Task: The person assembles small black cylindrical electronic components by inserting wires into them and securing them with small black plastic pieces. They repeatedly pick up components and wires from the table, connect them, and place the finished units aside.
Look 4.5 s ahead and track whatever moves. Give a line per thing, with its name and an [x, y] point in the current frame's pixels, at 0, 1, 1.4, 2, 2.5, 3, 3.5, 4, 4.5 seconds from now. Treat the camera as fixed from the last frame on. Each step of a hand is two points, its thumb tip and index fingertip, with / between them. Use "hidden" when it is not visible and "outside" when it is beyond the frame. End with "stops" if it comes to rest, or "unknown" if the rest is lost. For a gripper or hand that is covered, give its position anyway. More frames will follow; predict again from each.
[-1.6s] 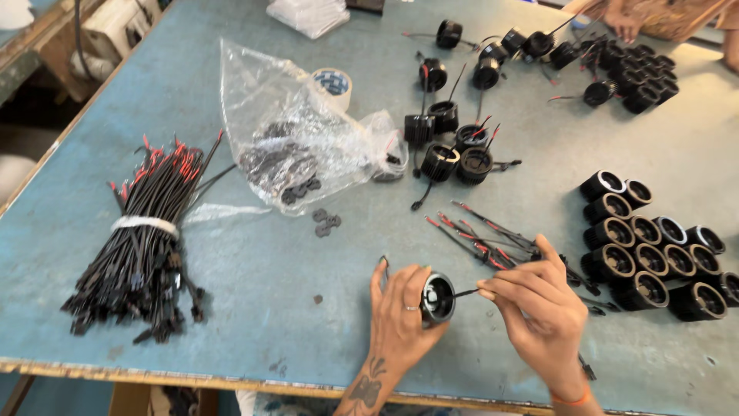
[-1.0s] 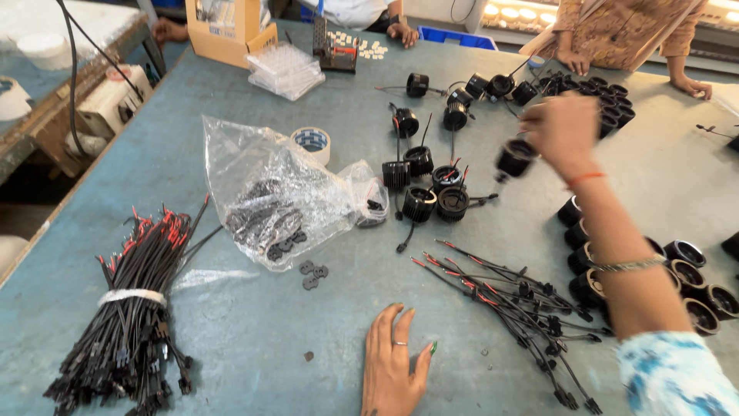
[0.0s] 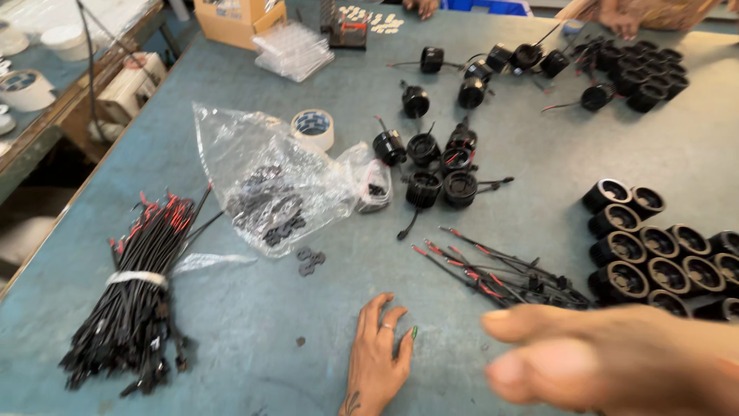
black cylindrical housing: [619, 282] [619, 282] [598, 301] [504, 278] [376, 358] [343, 341] [351, 334] stops
black cable with red tips and connector: hidden hidden hidden hidden hidden [411, 267] [383, 320] [371, 334] [432, 319]
left hand: [409, 334]/[402, 311] [395, 343]/[389, 320] [388, 350]/[383, 326] [398, 371]/[379, 328] [395, 368]/[372, 324] [312, 324]/[351, 308] [323, 323]/[346, 303] [323, 323]/[345, 302] [321, 321]/[340, 300]
right hand: [584, 353]/[522, 314] [591, 351]/[581, 338] [583, 263]/[607, 257] [504, 303]/[511, 296] [415, 291]/[417, 284] [417, 277]/[424, 273] [391, 325]/[385, 314] [385, 337]/[372, 327] [380, 336]/[365, 319]

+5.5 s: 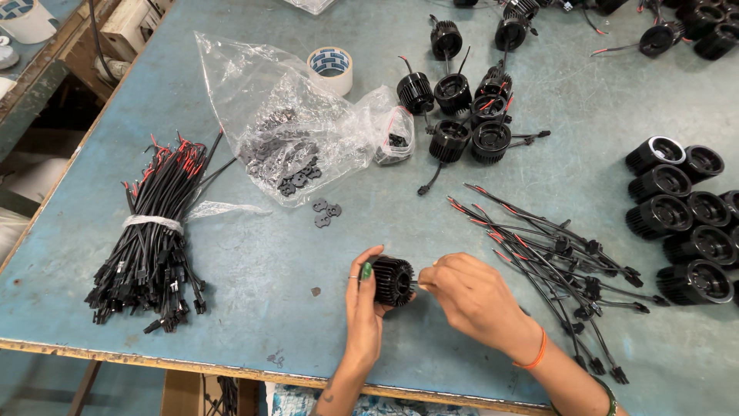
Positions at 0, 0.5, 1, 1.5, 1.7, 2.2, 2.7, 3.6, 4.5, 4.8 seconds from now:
black cylindrical housing: [390, 281] [380, 279] [389, 290] [383, 288] [393, 284] [410, 288] [408, 286] [404, 294] [415, 298] [403, 302]
black cable with red tips and connector: [418, 284] [488, 270] [434, 268] [436, 273] [419, 270] [485, 266] [492, 291] hidden hidden hidden
left hand: [368, 269]/[380, 249] [371, 272]/[365, 246] [428, 303]/[362, 275] [424, 303]/[357, 260] [410, 290]/[381, 254] [425, 299]/[390, 236] [420, 292]/[390, 237] [410, 296]/[389, 265] [423, 321]/[410, 271] [416, 318]/[397, 269]
right hand: [432, 290]/[425, 278] [422, 290]/[416, 282] [422, 278]/[413, 267] [422, 278]/[413, 274] [421, 271]/[416, 257] [413, 285]/[406, 275] [417, 284]/[408, 277] [420, 295]/[411, 287] [424, 283]/[417, 274] [414, 305]/[407, 289]

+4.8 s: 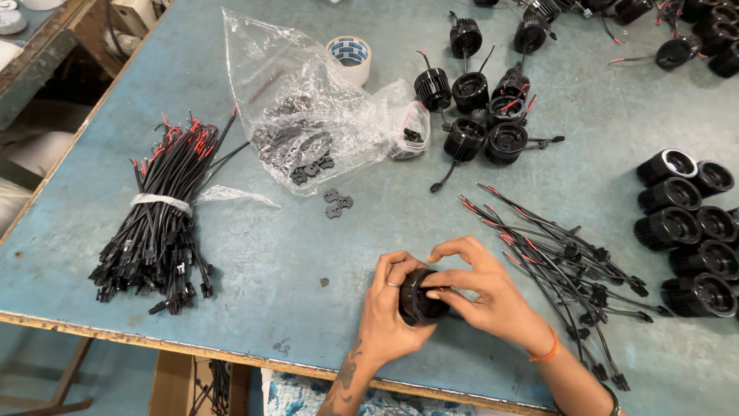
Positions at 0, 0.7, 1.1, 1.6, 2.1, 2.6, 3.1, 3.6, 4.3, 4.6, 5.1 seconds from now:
black cylindrical housing: [423, 296] [423, 290] [423, 282] [421, 282] [425, 283] [423, 289] [414, 300] [418, 306] [539, 113] [560, 113] [560, 113]
black cylindrical housing: [667, 169] [667, 169] [667, 169] [667, 169] [667, 169] [667, 169] [667, 169] [667, 169] [667, 169] [667, 169] [651, 172]
black cable with red tips and connector: hidden [454, 356] [448, 347] [414, 368] [453, 267] [462, 266] [450, 276] [440, 287] [544, 144] [593, 86] [593, 86]
left hand: [434, 312]/[419, 263] [444, 300]/[412, 257] [427, 297]/[416, 254] [433, 285]/[413, 252] [433, 297]/[415, 255] [431, 305]/[417, 261] [429, 311]/[408, 266] [442, 321]/[411, 264] [418, 296]/[410, 267] stops
right hand: [435, 299]/[429, 284] [434, 285]/[428, 275] [432, 273]/[426, 263] [438, 276]/[427, 273] [462, 263]/[467, 254] [476, 256]/[485, 244] [473, 263]/[472, 243] [434, 289]/[435, 282] [552, 99]/[555, 96] [550, 133]/[552, 121] [644, 167]/[649, 167]

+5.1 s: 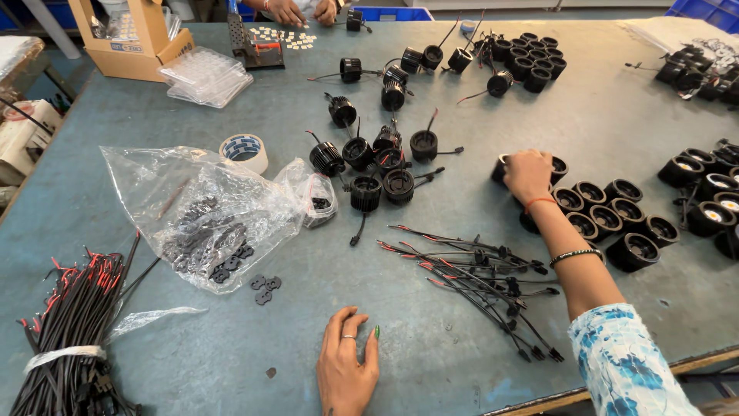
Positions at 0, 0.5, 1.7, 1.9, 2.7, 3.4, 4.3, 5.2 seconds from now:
black cylindrical housing: [506, 170] [377, 292] [337, 333] [336, 332] [326, 332] [319, 328] [299, 334] [357, 372]
black cable with red tips and connector: hidden hidden [419, 247] [397, 219] [368, 321] [400, 294] [343, 319] [436, 349]
black cable with red tips and connector: hidden hidden [428, 314] [365, 273] stops
left hand: [371, 335]/[362, 318] [385, 334]/[350, 297] [311, 327]/[338, 302] [311, 328]/[337, 302] [308, 335]/[325, 302] [307, 332]/[318, 301] [311, 337]/[288, 311] [417, 332]/[355, 297]
right hand: [506, 167]/[510, 165] [403, 315]/[385, 306] [429, 255]/[412, 250] [406, 223]/[394, 216] [376, 335]/[352, 328] [362, 335]/[342, 319] [341, 330]/[335, 316] [393, 305]/[397, 305]

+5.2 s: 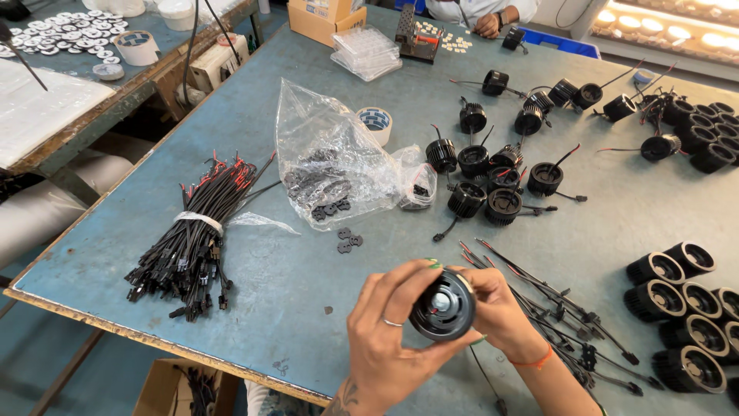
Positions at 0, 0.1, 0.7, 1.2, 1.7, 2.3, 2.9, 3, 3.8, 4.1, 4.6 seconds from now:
black cylindrical housing: [441, 306] [430, 299] [407, 286] [391, 288] [381, 286] [380, 288] [382, 288] [379, 287] [398, 301] [400, 297] [401, 282]
black cable with red tips and connector: [479, 364] [473, 354] [478, 369] [501, 379] [409, 274] [408, 281] [407, 281] [404, 284] [399, 306] hidden hidden
left hand: [475, 331]/[436, 268] [466, 322]/[419, 261] [400, 286]/[404, 246] [381, 287]/[392, 267] [381, 295]/[377, 268] [382, 297]/[376, 272] [387, 299]/[375, 271] [386, 301]/[376, 274] [406, 303]/[390, 276] [404, 301]/[394, 271] [402, 273]/[399, 258]
right hand: [453, 304]/[457, 307] [454, 305]/[451, 300] [445, 305]/[445, 299] [426, 293]/[424, 284] [411, 296]/[404, 285] [407, 292]/[403, 282] [407, 296]/[402, 286] [406, 299]/[401, 289] [409, 317]/[400, 304] [415, 324]/[401, 302] [404, 281]/[398, 270]

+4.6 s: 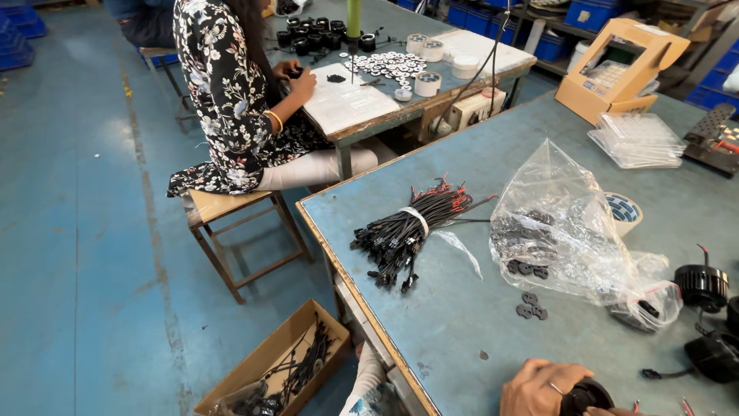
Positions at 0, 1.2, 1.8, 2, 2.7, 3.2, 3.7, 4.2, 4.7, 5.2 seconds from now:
black cylindrical housing: [587, 400] outside outside stops
black cylindrical housing: outside outside outside outside [551, 411] [523, 399] [522, 396] [524, 393] [528, 394] outside
black cable with red tips and connector: [642, 413] [642, 413] [642, 413] [642, 413] outside outside outside outside outside outside
left hand: [580, 391]/[584, 372] outside/[583, 402] outside outside outside/[564, 378] [502, 361]/[525, 362] [503, 359]/[524, 361] [504, 360]/[523, 358] [510, 367]/[522, 358] outside
right hand: [571, 400]/[571, 383] outside outside outside outside outside outside outside outside/[554, 415] outside

